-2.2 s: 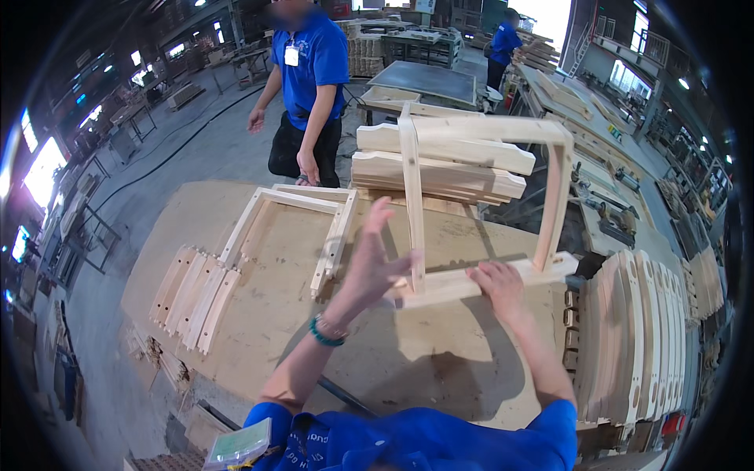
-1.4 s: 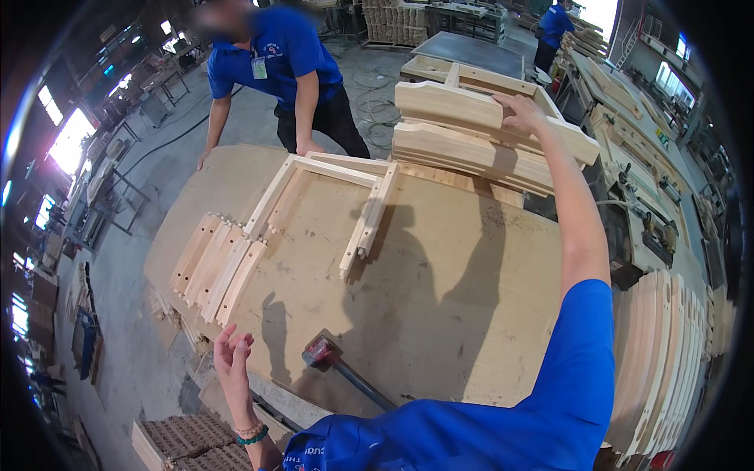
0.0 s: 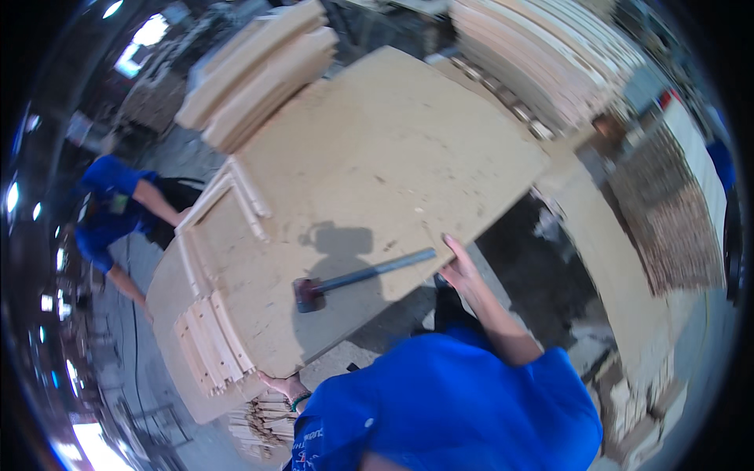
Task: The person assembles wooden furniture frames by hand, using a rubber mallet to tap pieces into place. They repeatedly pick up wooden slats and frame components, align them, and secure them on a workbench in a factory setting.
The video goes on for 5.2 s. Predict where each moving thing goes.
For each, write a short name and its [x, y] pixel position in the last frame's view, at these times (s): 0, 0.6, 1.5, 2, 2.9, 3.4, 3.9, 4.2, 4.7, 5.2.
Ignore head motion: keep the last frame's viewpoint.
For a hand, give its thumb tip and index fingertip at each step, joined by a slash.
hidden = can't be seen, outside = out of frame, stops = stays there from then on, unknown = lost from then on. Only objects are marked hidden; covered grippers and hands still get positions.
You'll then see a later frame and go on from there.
large tabletop board: [348, 212] [284, 256] [302, 245] [299, 245] [293, 243] stops
U-shaped wooden frame: [214, 218] [214, 218] [214, 218] [214, 218] [209, 220] [204, 212] [215, 194] [216, 204] [221, 207] [223, 211]
left hand: [253, 373]/[260, 362] [255, 371]/[258, 352] [252, 359]/[261, 345] [254, 359]/[263, 348] [219, 356]/[205, 360] [199, 252]/[206, 262] [203, 227]/[215, 228] [200, 237]/[215, 235] [202, 243]/[214, 240] [217, 328]/[230, 324]
right hand: [447, 236]/[438, 231] [455, 230]/[441, 229] [457, 228]/[441, 228] [454, 229]/[439, 245] [263, 224]/[276, 209] [254, 208]/[263, 197] [262, 178]/[275, 161] [257, 184]/[274, 184] [264, 175]/[276, 184] [336, 227]/[342, 235]

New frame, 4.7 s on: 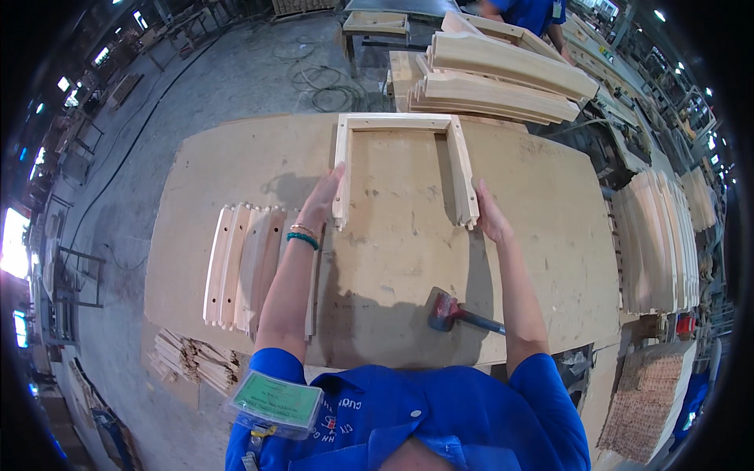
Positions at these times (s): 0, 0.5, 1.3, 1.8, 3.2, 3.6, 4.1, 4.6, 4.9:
left hand: [342, 165]/[347, 169] [313, 283]/[330, 287] [392, 330]/[387, 323] [328, 307]/[317, 295] [229, 384]/[228, 381] [304, 454]/[305, 450] [318, 443]/[312, 440] [402, 465]/[405, 460] [409, 461]/[413, 456]
right hand: [479, 178]/[463, 185] [504, 281]/[499, 289] [481, 336]/[490, 318] [489, 331]/[497, 315] [351, 234]/[361, 215] [322, 273]/[322, 249] [344, 253]/[336, 231] [236, 282]/[229, 272] [277, 408]/[273, 401]

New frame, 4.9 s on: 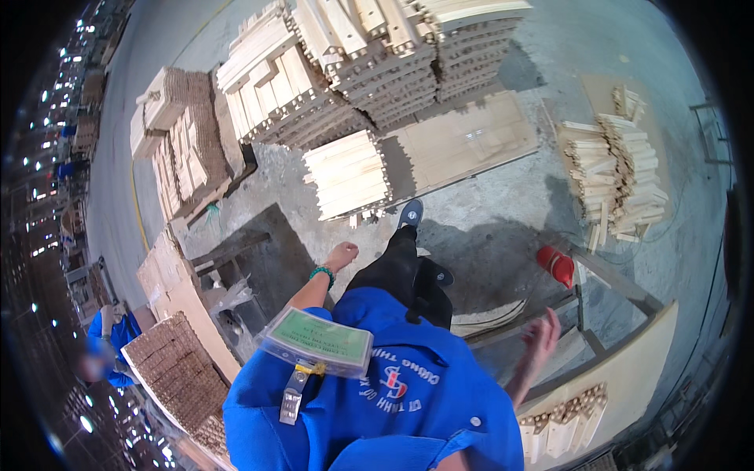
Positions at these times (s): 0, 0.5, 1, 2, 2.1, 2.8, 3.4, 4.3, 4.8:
bundle of wooden slats: [353, 192] [353, 192] [354, 195] [384, 168] [401, 155] [658, 369] [648, 350] [663, 368] [663, 368]
wooden slat with holes: hidden hidden hidden hidden hidden hidden [626, 408] [585, 438] [540, 440]
left hand: [359, 248]/[358, 248] [360, 205]/[363, 222] [357, 203]/[374, 209] [359, 208]/[363, 208] [366, 197]/[371, 197] [668, 340]/[661, 338] [663, 346]/[661, 340] [649, 372]/[650, 375] [646, 367]/[647, 369]
right hand: [546, 323]/[551, 311] [409, 216]/[413, 200] [381, 184]/[387, 167] [415, 217]/[425, 184] [431, 214]/[445, 180] [643, 369]/[642, 367] [619, 420]/[630, 398] [581, 448]/[586, 432] [549, 436]/[531, 451]

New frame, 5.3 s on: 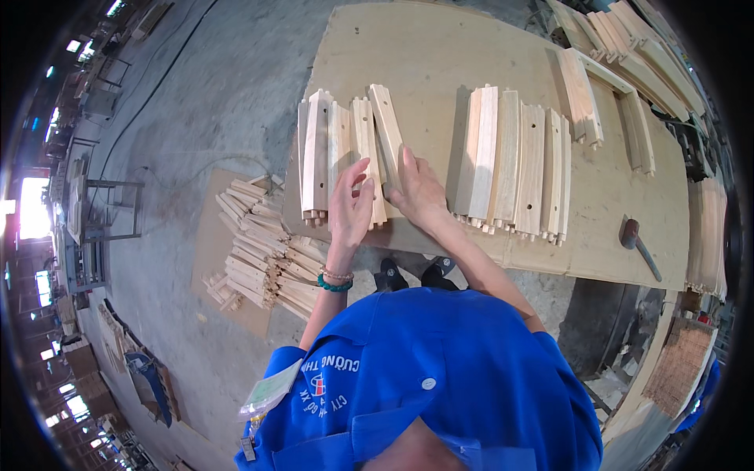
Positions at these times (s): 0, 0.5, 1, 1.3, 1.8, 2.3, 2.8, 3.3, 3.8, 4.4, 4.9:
wooden slat with holes: [390, 139] [408, 133] [534, 160] [528, 167] [528, 167] hidden hidden hidden hidden hidden hidden
wooden slat with holes: [368, 159] [368, 159] [367, 162] [372, 152] [428, 162] [553, 147] [556, 159] hidden hidden hidden hidden
wooden slat with holes: hidden hidden hidden hidden hidden hidden hidden [376, 165] [402, 170] [398, 211] [561, 151]
left hand: [368, 181]/[364, 160] [428, 167]/[434, 150] [368, 182]/[358, 162] [389, 192]/[366, 168] [396, 206]/[421, 184] [372, 167]/[417, 161] [350, 180]/[326, 153] [351, 186]/[330, 162] [401, 191]/[387, 175] [369, 190]/[422, 215] [374, 187]/[387, 172]
right hand: [394, 188]/[408, 150] [421, 218]/[438, 172] [527, 183]/[539, 165] [432, 186]/[429, 163] [445, 197]/[452, 157] [537, 197]/[567, 160] [546, 175]/[558, 157] [374, 205]/[391, 161] [402, 211]/[411, 172] [464, 202]/[461, 160] [561, 192]/[572, 176]

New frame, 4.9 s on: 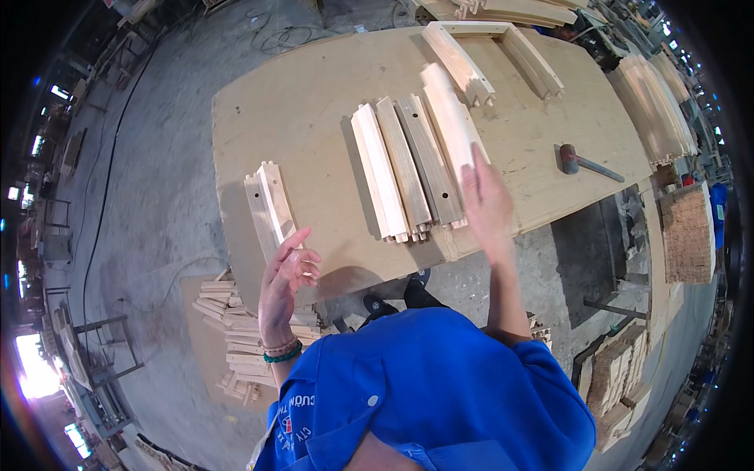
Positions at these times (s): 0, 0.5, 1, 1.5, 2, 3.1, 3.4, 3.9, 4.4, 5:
wooden slat with holes: [454, 130] [475, 143] [477, 150] stops
wooden slat with holes: [278, 206] [278, 206] [316, 203] [316, 259] [433, 135] [441, 159] stops
wooden slat with holes: [259, 218] [259, 218] [259, 218] [259, 218] [259, 218] [327, 203] [377, 229] [358, 198] [404, 152] [392, 152]
left hand: [295, 251]/[305, 231] [274, 245]/[258, 233] [319, 249]/[305, 237] [258, 281]/[299, 252] [315, 253]/[321, 221] [319, 229]/[341, 224] [360, 226]/[397, 226] [341, 229]/[386, 235] [387, 180]/[377, 155] [381, 174]/[365, 152]
right hand: [468, 169]/[475, 147] [484, 154]/[490, 140] [366, 213]/[348, 193] [376, 221]/[339, 195] [445, 189]/[453, 166] [439, 248]/[434, 226] [444, 249]/[438, 226] [425, 251]/[421, 194] [414, 201]/[426, 162] [392, 197]/[404, 164]

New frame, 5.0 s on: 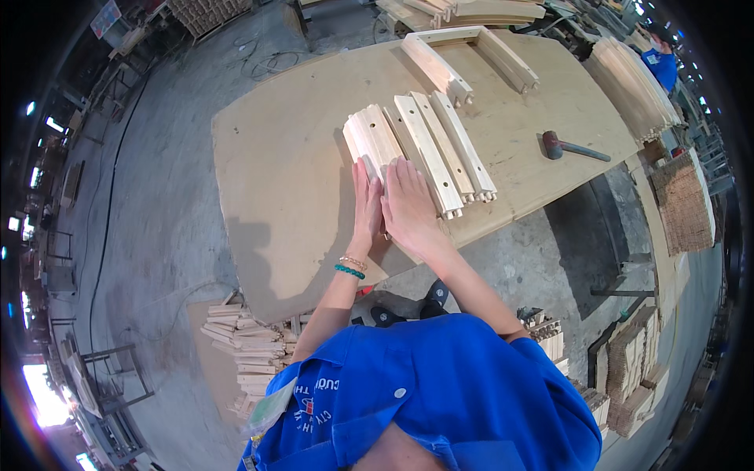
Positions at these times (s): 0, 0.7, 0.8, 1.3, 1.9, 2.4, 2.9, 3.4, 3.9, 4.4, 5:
red-headed rubber mallet: [570, 147] [570, 147] [570, 147] [570, 147] [570, 147] [572, 150] [574, 168] [618, 146] [602, 124] hidden hidden
stack of wooden slats: [419, 159] [427, 161] [422, 167] [439, 157] [479, 161] [570, 120] stops
left hand: [376, 176]/[360, 158] [368, 183]/[352, 168] [362, 190]/[349, 175] [336, 189]/[345, 175] [427, 137]/[396, 121] [509, 89]/[486, 69] [492, 81]/[470, 66] [568, 161]/[556, 153] [590, 208]/[589, 207] [549, 276]/[538, 281] [550, 332]/[543, 339]
right hand: [388, 194]/[396, 163] [459, 156]/[448, 145] [450, 161]/[441, 150] [433, 172]/[439, 137] [452, 168]/[452, 149] [555, 158]/[560, 141] [568, 161]/[564, 155] [623, 141]/[623, 137] [612, 131]/[611, 129] [594, 91]/[587, 84] [516, 283]/[512, 284]

